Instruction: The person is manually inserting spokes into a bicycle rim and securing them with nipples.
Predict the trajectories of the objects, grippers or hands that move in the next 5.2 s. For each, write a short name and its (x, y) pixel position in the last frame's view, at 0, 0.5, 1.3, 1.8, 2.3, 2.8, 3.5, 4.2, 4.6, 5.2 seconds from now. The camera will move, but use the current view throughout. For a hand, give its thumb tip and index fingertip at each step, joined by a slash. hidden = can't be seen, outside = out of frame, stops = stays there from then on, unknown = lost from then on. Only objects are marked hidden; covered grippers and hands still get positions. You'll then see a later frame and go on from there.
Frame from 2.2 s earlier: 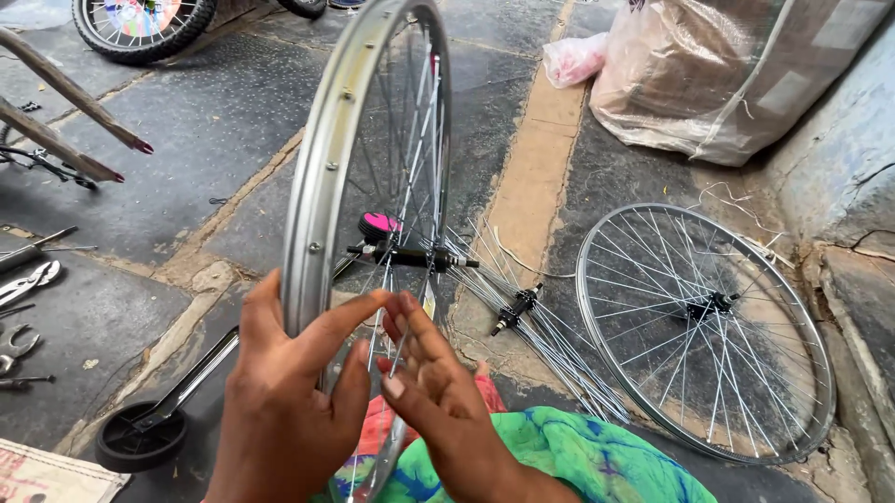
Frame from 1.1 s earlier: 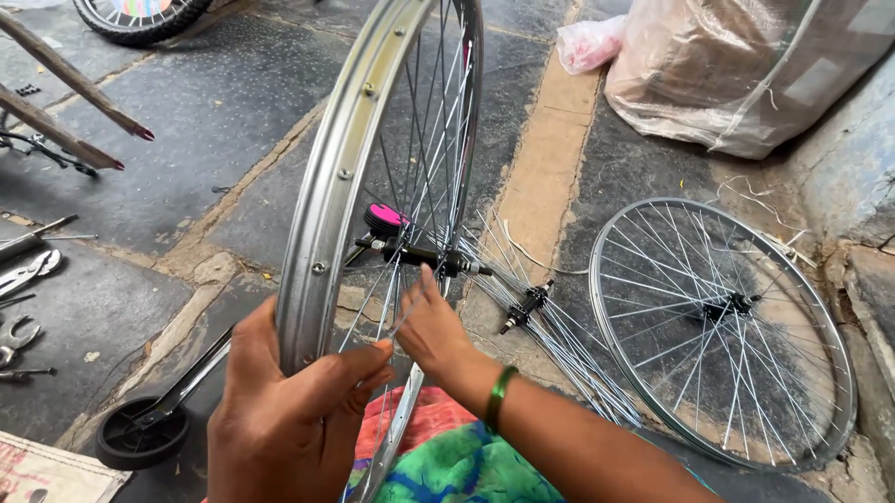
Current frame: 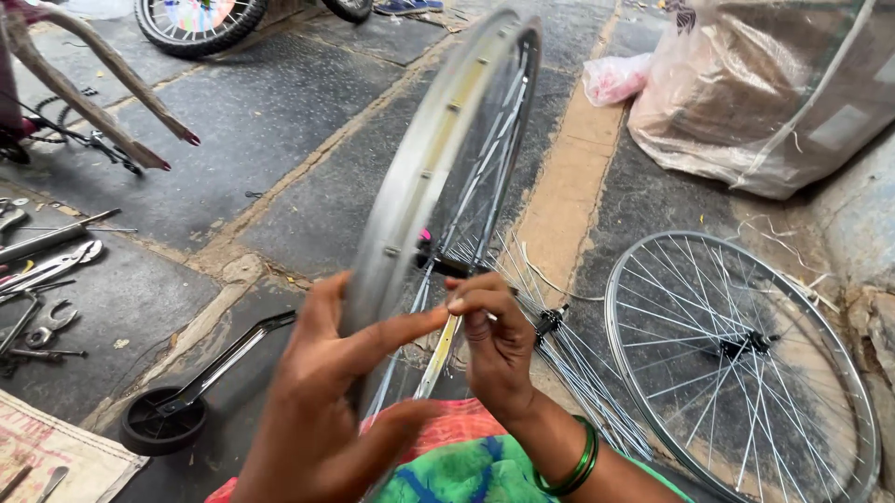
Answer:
partly laced silver bicycle wheel: (441, 238) (489, 242) (450, 240) (443, 245) (445, 241) (451, 245) (462, 245) (458, 237) (453, 239) (443, 246)
left hand: (410, 369)/(427, 319) (414, 382)/(415, 328) (398, 392)/(414, 346) (398, 383)/(408, 340) (400, 385)/(414, 340) (415, 382)/(428, 338) (437, 390)/(450, 343) (434, 401)/(438, 388) (428, 390)/(436, 364) (426, 391)/(444, 363)
right hand: (461, 312)/(451, 311) (436, 344)/(425, 329) (752, 460)/(767, 441) unknown

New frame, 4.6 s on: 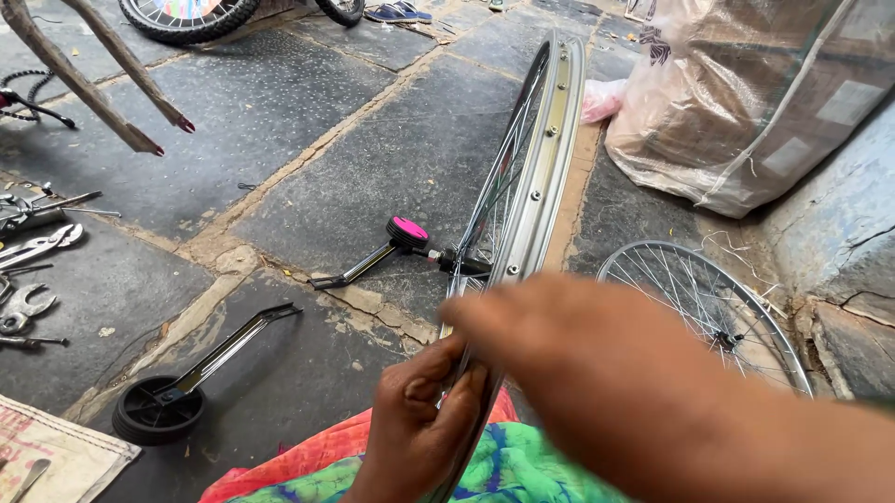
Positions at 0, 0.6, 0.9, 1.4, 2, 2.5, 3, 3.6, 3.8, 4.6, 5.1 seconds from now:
partly laced silver bicycle wheel: (509, 238) (510, 242) (510, 245) (499, 243) (489, 230) (496, 224) (514, 214) stops
left hand: (482, 378)/(487, 355) (480, 379)/(495, 354) (486, 390)/(490, 373) (478, 391)/(476, 348) (449, 360)/(459, 326) (472, 342)/(464, 317) (473, 343)/(474, 327) (474, 348)/(472, 330) (475, 338)/(473, 321) (471, 343)/(475, 323) (469, 353)/(464, 336)
right hand: (509, 363)/(473, 312) (515, 374)/(454, 315) (477, 394)/(445, 332) (443, 392)/(440, 338) (491, 370)/(470, 338) (483, 324)/(462, 331) (495, 322)/(465, 325) (486, 337)/(489, 316) (491, 328)/(468, 304) (485, 336)/(479, 306) (473, 338)/(490, 333)

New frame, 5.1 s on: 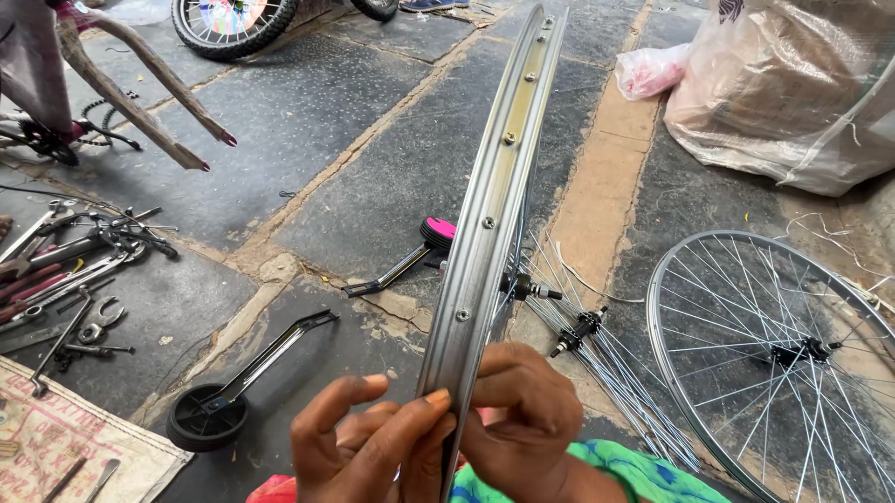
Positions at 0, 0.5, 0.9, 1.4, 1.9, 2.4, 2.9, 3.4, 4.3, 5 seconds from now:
partly laced silver bicycle wheel: (487, 249) (479, 253) (486, 249) (495, 249) (502, 249) (507, 251) (480, 273) (488, 288) (472, 266) (517, 269)
left hand: (437, 416)/(428, 399) (422, 415)/(427, 397) (424, 416)/(428, 402) (431, 414)/(435, 398) (435, 412)/(439, 397) (455, 418)/(454, 403) (392, 440)/(406, 381) (398, 467)/(410, 417) (436, 470)/(452, 448) (452, 445)/(470, 426)
right hand: (437, 402)/(455, 397) (435, 404)/(422, 375) (439, 400)/(462, 382) (449, 404)/(465, 391) (467, 396)/(456, 364) (471, 402)/(481, 377) (455, 400)/(464, 389) (467, 381)/(489, 381) (562, 321)/(564, 278) (635, 168)/(657, 70)

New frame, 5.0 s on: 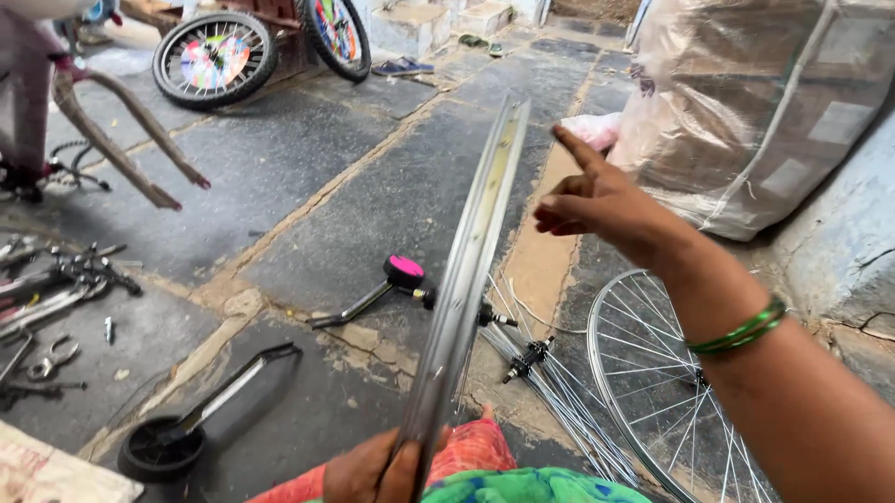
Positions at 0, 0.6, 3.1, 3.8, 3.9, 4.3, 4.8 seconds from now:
partly laced silver bicycle wheel: (461, 286) (466, 302) (437, 274) (420, 304) (412, 306) (419, 318) (409, 312)
left hand: (404, 444)/(421, 428) (437, 429)/(453, 409) (419, 400)/(429, 360) (422, 430)/(435, 387) (433, 427)/(447, 405) (449, 433)/(454, 432) (425, 434)/(441, 401)
right hand: (545, 201)/(561, 128) (673, 416)/(667, 386) (633, 471)/(622, 450) (432, 431)/(409, 395) (457, 432)/(429, 405) (471, 432)/(454, 401) (455, 421)/(462, 388)

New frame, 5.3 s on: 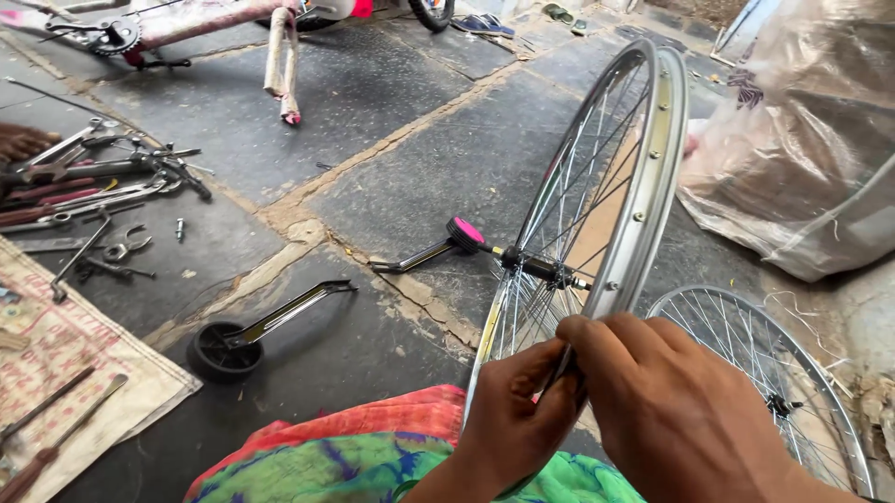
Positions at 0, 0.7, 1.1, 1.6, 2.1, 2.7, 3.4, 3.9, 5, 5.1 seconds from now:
partly laced silver bicycle wheel: (576, 258) (594, 257) (597, 247) (607, 250) (607, 248) (612, 247) (624, 225) (619, 211) (602, 207) (595, 213)
left hand: (573, 381)/(591, 363) (572, 378)/(592, 354) (569, 376)/(576, 335) (574, 377)/(582, 349) (563, 385)/(571, 348) (547, 384)/(556, 350) (580, 312)/(571, 295) (566, 314)/(568, 297) (536, 315)/(534, 294) (541, 313)/(544, 291)
right hand: (596, 383)/(579, 336) (585, 381)/(581, 350) (585, 376)/(584, 354) (592, 378)/(591, 365) (573, 384)/(572, 354) (572, 391)/(563, 359) (596, 307)/(576, 274) (565, 296)/(575, 282) (557, 303)/(568, 297) (556, 308)/(563, 288)

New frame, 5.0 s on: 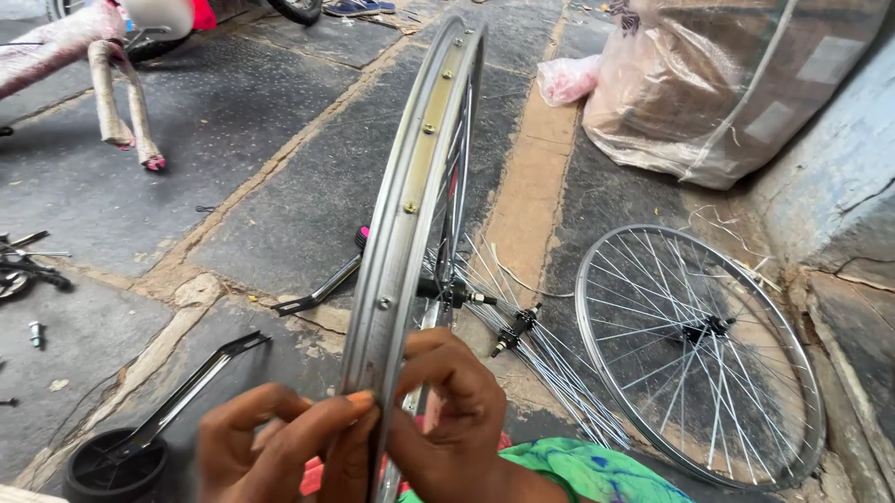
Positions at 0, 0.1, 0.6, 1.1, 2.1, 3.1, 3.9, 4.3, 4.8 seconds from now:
partly laced silver bicycle wheel: (417, 251) (406, 265) (412, 264) (413, 270) (415, 266) (408, 288) (415, 294) (405, 280) (400, 281)
left hand: (365, 421)/(351, 399) (363, 425)/(354, 399) (367, 420)/(356, 400) (360, 430)/(327, 407) (362, 427)/(311, 404) (371, 407)/(303, 329) (391, 415)/(386, 373) (398, 404)/(388, 376) (390, 392)/(377, 365)
right hand: (377, 407)/(392, 393) (378, 413)/(382, 383) (358, 408)/(385, 390) (370, 406)/(374, 389) (381, 400)/(402, 376) (445, 428)/(441, 402) (428, 425)/(403, 339) (406, 374)/(405, 368) (412, 351)/(414, 329)

